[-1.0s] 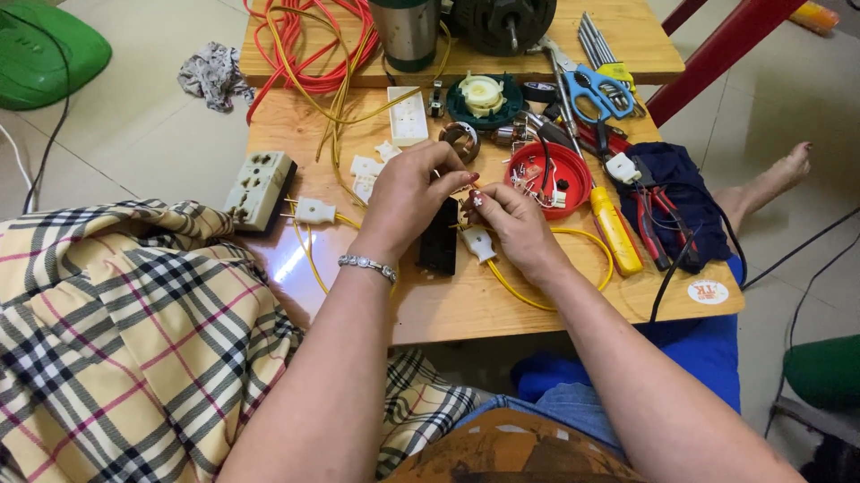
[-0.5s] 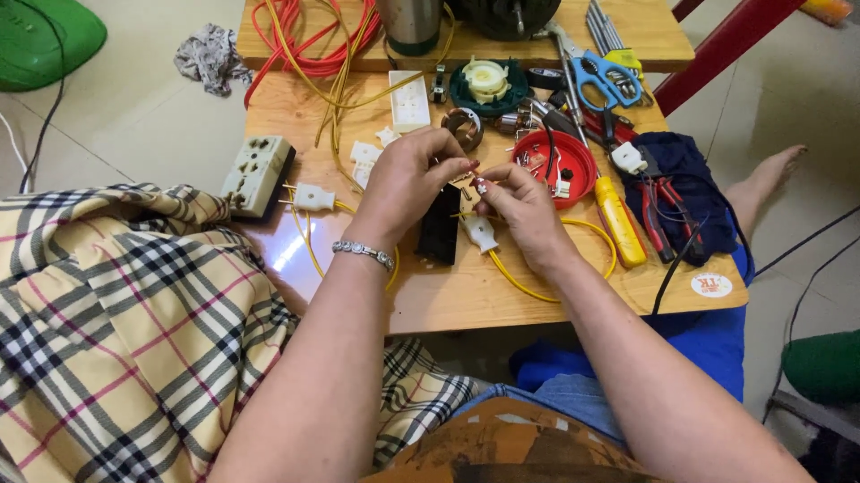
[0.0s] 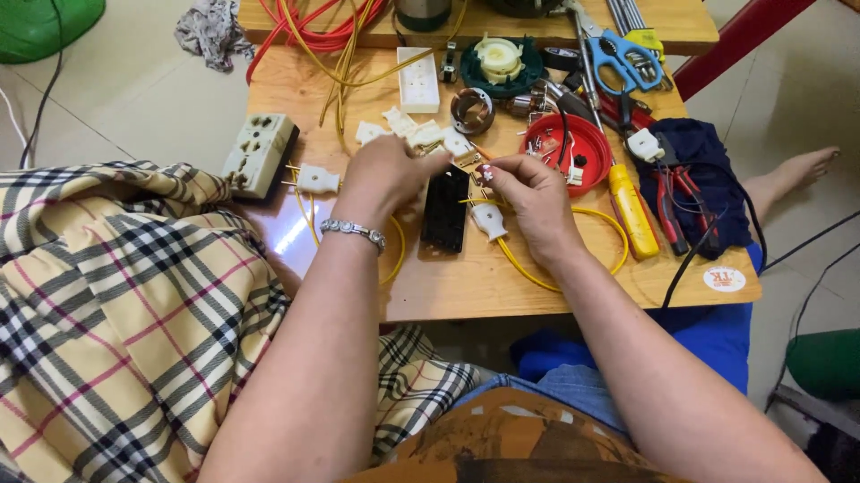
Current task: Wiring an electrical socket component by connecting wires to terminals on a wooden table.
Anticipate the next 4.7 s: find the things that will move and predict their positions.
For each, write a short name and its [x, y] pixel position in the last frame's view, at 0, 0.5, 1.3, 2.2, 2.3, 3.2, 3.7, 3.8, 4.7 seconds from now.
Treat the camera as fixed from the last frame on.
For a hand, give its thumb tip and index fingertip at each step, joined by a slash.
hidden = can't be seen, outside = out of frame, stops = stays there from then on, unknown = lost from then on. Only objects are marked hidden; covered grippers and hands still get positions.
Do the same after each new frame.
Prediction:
black socket base with brass terminals: [445, 212] [442, 183] [458, 169] [465, 170] [466, 170] [472, 156] [479, 149] [484, 148] [475, 130]
left hand: [447, 161]/[418, 180] [445, 165]/[439, 155] [456, 162]/[451, 139] [464, 173]/[463, 143] [468, 174]/[461, 144] [490, 172]/[485, 147] [466, 102]/[445, 139] [466, 115]/[455, 148] [471, 124]/[444, 112]
right hand: [481, 172]/[482, 164] [483, 168]/[485, 158] [492, 157]/[492, 157] [492, 160]/[495, 158] [492, 161]/[495, 157] [494, 173]/[499, 144] [499, 173]/[508, 139] [500, 172]/[509, 137] [515, 171]/[526, 115]

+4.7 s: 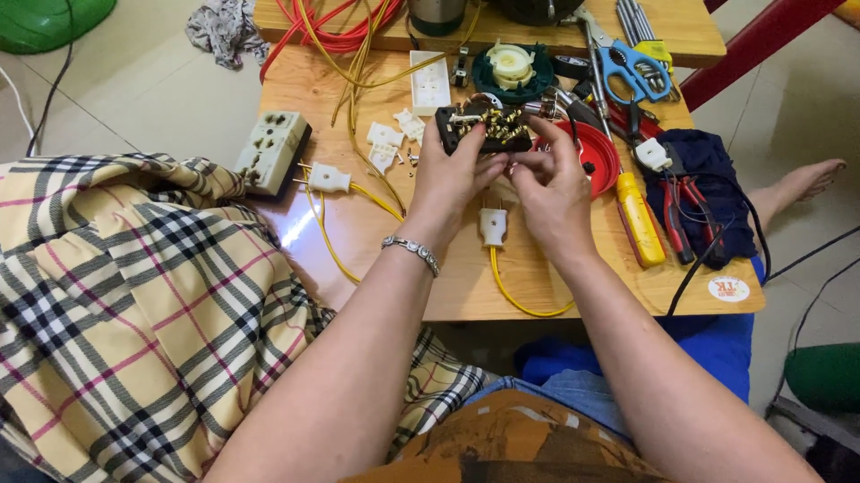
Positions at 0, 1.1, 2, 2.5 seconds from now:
black socket base with brass terminals: [484, 130] [500, 134] stops
left hand: [479, 124]/[451, 112] [504, 132]/[484, 98] [510, 135]/[485, 100] [502, 128]/[480, 100]
right hand: [521, 172]/[533, 117] [537, 142]/[537, 138] [533, 142]/[532, 139] [538, 139]/[539, 139]

